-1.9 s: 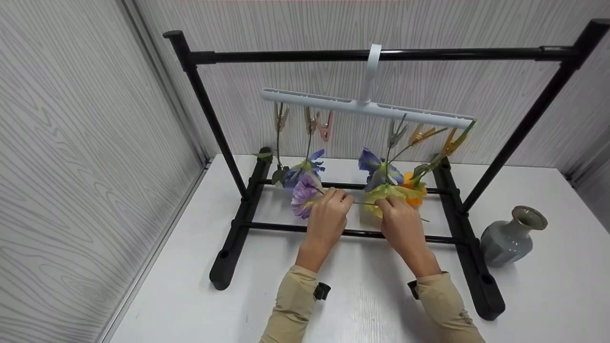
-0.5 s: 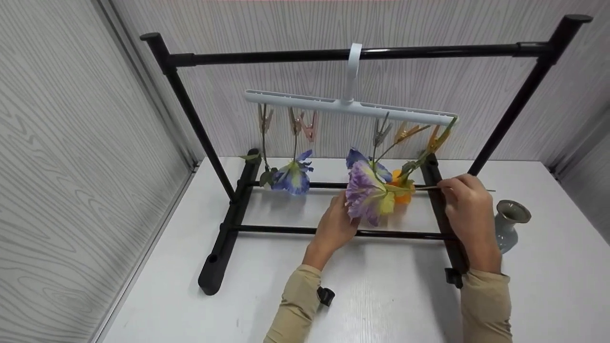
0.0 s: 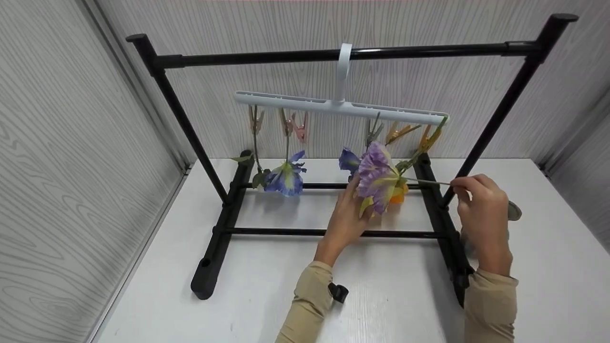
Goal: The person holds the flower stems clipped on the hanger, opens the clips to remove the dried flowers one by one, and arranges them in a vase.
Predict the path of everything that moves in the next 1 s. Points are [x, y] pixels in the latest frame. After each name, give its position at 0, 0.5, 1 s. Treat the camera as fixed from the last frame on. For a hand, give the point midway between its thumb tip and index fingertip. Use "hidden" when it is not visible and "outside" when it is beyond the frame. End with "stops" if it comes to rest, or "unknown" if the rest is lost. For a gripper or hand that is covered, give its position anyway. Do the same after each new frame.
purple flower: [384, 177] [406, 170] [431, 161]
right hand: [450, 181] [469, 183] [477, 185]

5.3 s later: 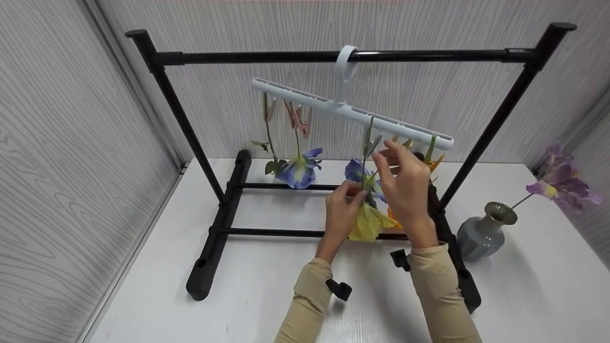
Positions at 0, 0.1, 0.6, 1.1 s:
right hand: [375, 145] [375, 142] [372, 136] [379, 129]

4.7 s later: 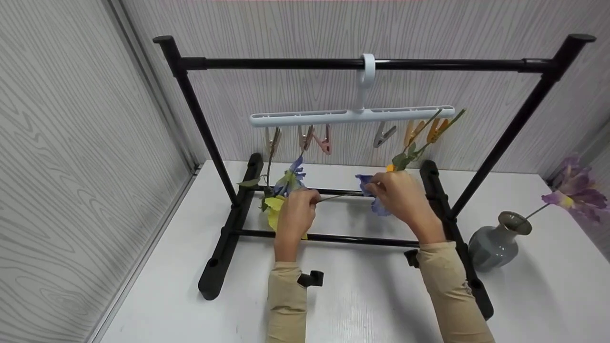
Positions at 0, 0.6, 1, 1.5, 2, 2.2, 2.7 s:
yellow flower: [278, 208] [293, 199] [309, 193] [324, 182] [332, 166] [339, 165] [361, 161]
left hand: [314, 198] [327, 198] [340, 200] [340, 197] [336, 177] [319, 172] [310, 170]
right hand: [365, 184] [365, 204] [363, 217] [358, 224] [368, 216] [376, 216] [398, 215]

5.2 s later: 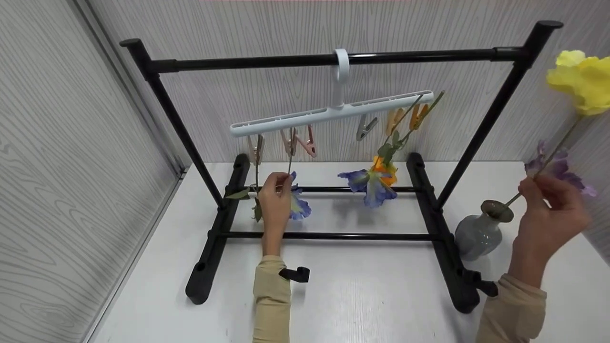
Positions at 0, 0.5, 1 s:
yellow flower: [584, 93] [545, 114] [547, 129]
right hand: [522, 174] [506, 178] [502, 183]

